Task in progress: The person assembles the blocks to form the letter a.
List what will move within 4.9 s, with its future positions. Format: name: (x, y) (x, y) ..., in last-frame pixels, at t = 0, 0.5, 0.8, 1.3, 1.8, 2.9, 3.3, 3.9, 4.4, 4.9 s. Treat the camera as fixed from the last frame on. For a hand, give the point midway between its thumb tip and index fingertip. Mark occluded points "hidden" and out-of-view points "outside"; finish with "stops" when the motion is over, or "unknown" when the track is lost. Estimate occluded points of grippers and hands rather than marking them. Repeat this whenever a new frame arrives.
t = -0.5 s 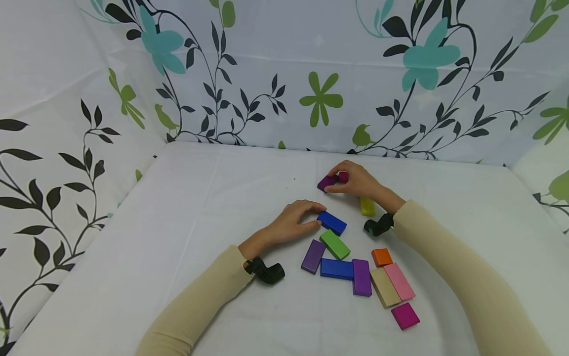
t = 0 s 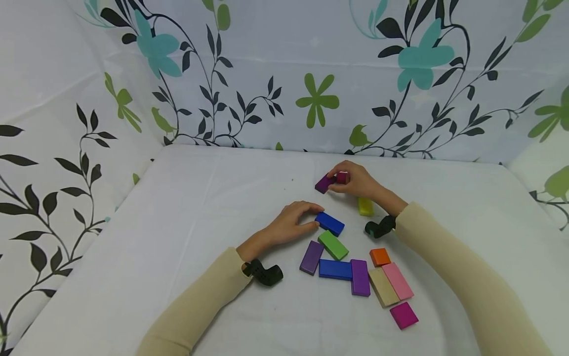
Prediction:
left hand: (316, 217) (315, 212) (310, 203) (313, 195) (317, 188) (317, 185) (317, 185) (318, 181) (321, 180) (333, 188)
right hand: (325, 182) (345, 180) (357, 182) (360, 189) stops

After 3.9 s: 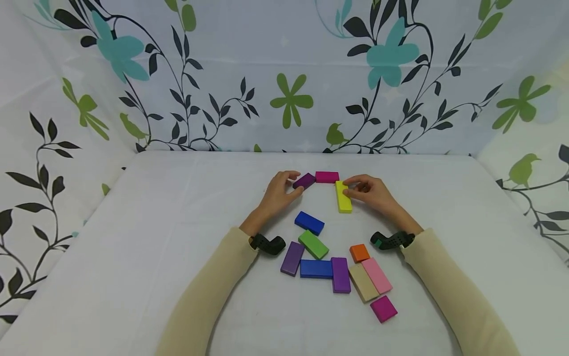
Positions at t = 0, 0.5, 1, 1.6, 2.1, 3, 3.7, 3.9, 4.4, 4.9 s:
left hand: (296, 181) (299, 181) (311, 188) (322, 201) (342, 219) (355, 246) (358, 250) (358, 253) (356, 253) (356, 248)

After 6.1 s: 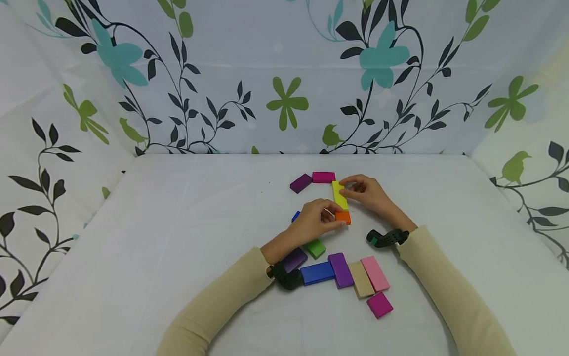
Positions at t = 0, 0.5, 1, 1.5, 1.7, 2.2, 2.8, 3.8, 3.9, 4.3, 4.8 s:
left hand: (338, 218) (337, 217) (336, 217) (335, 216) (335, 216) (336, 216) (334, 214) (310, 209) (306, 209) (301, 219) (300, 217)

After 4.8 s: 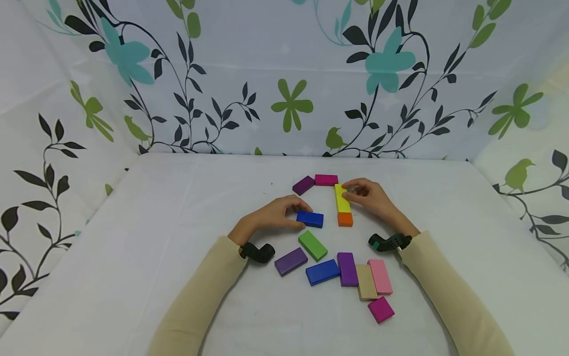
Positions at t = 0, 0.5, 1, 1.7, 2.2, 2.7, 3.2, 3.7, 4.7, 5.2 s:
blue rectangular block: (309, 220) (314, 216) (318, 217) (324, 218) stops
left hand: (303, 219) (305, 217) (307, 217) (314, 218) (315, 218) (316, 218) (314, 214) (311, 214) (304, 227) (305, 239)

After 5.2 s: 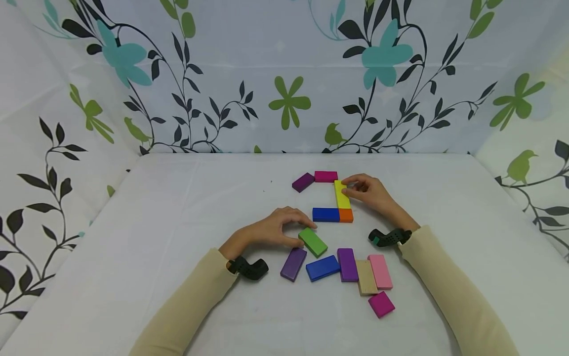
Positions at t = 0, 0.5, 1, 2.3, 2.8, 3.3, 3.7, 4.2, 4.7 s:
green rectangular block: (313, 242) (313, 242) (312, 238) (300, 231) (298, 224) (298, 218) stops
left hand: (305, 235) (306, 240) (305, 236) (293, 231) (291, 225) (292, 220) stops

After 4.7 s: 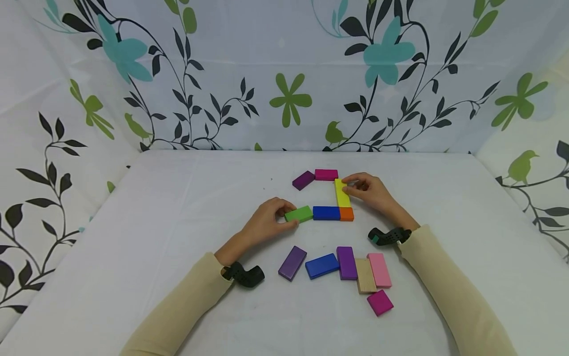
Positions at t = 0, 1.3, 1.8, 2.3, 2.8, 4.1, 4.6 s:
left hand: (292, 217) (289, 214) (281, 216) (278, 220) (282, 231) (285, 261) (284, 259)

